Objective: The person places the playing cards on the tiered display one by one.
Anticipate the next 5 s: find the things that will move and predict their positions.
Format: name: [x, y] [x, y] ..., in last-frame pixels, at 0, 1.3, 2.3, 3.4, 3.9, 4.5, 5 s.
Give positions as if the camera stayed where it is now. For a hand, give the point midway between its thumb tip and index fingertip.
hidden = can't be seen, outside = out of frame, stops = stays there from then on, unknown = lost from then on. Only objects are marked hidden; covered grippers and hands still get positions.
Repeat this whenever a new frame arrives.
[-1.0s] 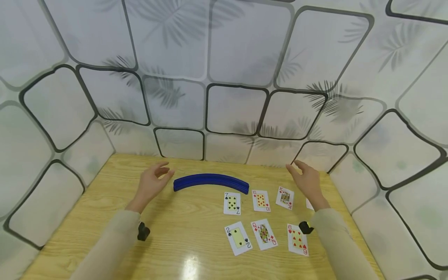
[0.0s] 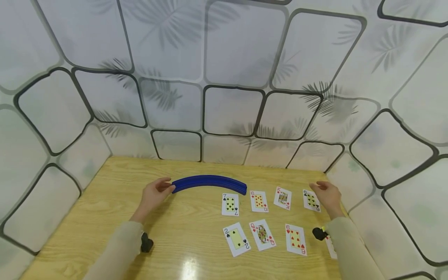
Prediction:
eight of clubs playing card: [311, 201] [311, 201] [310, 200] [310, 195] [299, 187] [283, 180] [266, 176]
right hand: [314, 183] [314, 192] [313, 193] [313, 184] [304, 178] [288, 172] [272, 168]

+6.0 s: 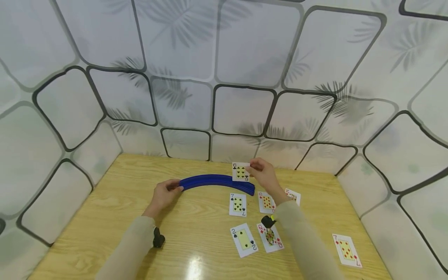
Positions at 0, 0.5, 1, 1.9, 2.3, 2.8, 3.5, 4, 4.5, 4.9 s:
eight of clubs playing card: [241, 172] [225, 174] [212, 173] [194, 172] stops
right hand: [247, 166] [230, 167] [217, 165] [198, 165] [194, 165] [193, 165] [194, 167] [194, 167] [195, 166] [204, 165]

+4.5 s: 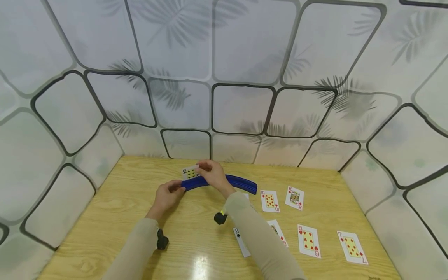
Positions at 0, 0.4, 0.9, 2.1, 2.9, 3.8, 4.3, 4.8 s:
right hand: [196, 166] [204, 165] [226, 162] [281, 172] [298, 184] [297, 193] stops

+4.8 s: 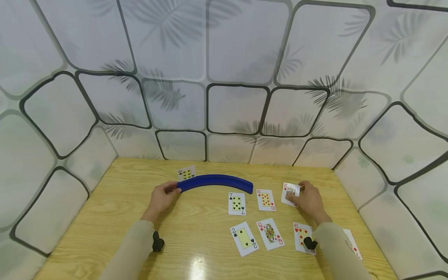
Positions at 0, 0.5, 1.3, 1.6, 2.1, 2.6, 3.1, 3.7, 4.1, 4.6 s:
king of diamonds playing card: [290, 194] [290, 192] [278, 181] [273, 179] [262, 177] [252, 173] [245, 169] [234, 169] [225, 170] [216, 170]
right hand: [293, 190] [295, 185] [284, 175] [279, 174] [268, 172] [257, 170] [251, 165] [239, 165] [229, 165] [221, 165]

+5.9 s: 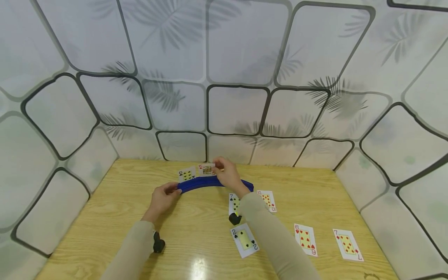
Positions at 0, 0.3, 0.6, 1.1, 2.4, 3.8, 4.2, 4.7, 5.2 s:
right hand: [212, 166] [211, 166] [211, 166] [212, 167] [212, 168] [254, 175] [263, 184] [268, 194] [268, 197]

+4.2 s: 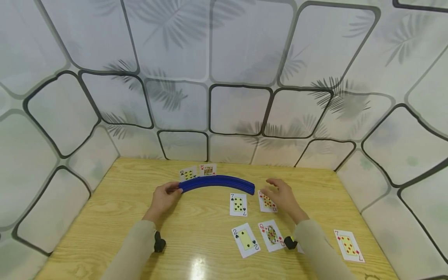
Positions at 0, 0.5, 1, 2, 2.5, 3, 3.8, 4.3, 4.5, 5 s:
ten of diamonds playing card: [267, 201] [267, 201] [267, 201] [268, 200] [267, 198] [262, 186] [250, 179] [242, 175] [239, 173] [232, 171]
right hand: [264, 185] [269, 194] [269, 197] [269, 197] [273, 191] [268, 180] [255, 174] [247, 172] [244, 170] [236, 167]

